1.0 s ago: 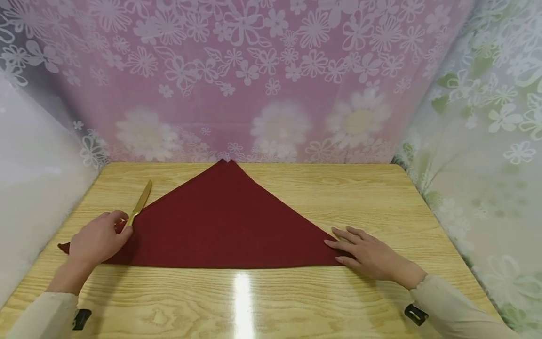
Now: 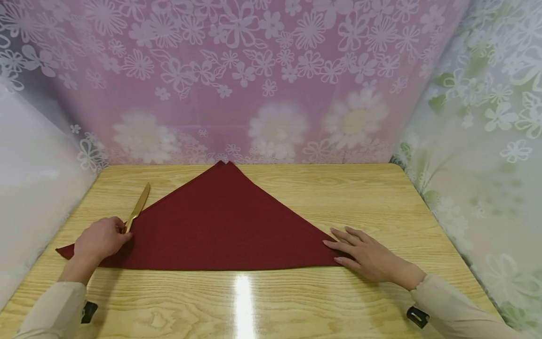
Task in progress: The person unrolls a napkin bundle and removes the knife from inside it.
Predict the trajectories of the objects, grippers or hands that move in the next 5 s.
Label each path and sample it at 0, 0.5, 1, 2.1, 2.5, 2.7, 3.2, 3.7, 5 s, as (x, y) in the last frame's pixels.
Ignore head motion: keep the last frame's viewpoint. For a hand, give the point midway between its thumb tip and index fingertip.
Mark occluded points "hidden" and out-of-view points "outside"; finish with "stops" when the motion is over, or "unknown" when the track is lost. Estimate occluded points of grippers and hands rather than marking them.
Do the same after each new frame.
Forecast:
gold table knife: (132, 218) (132, 218) (133, 217) (144, 211) (166, 206) (180, 203) (215, 196) (253, 192) (304, 193)
left hand: (135, 234) (135, 233) (133, 235) (142, 229) (163, 223) (174, 219) (210, 209) (246, 201) (294, 195)

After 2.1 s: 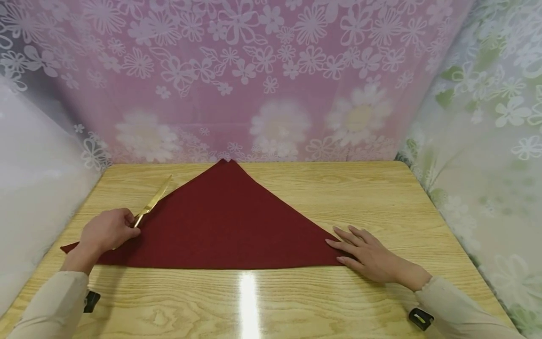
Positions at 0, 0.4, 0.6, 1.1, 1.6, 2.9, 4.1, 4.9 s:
gold table knife: (147, 210) (168, 205) (182, 202) (217, 195) (255, 190) (307, 191) (308, 190) hidden
left hand: (144, 228) (164, 222) (176, 218) (211, 207) (248, 199) (296, 194) (299, 194) unknown

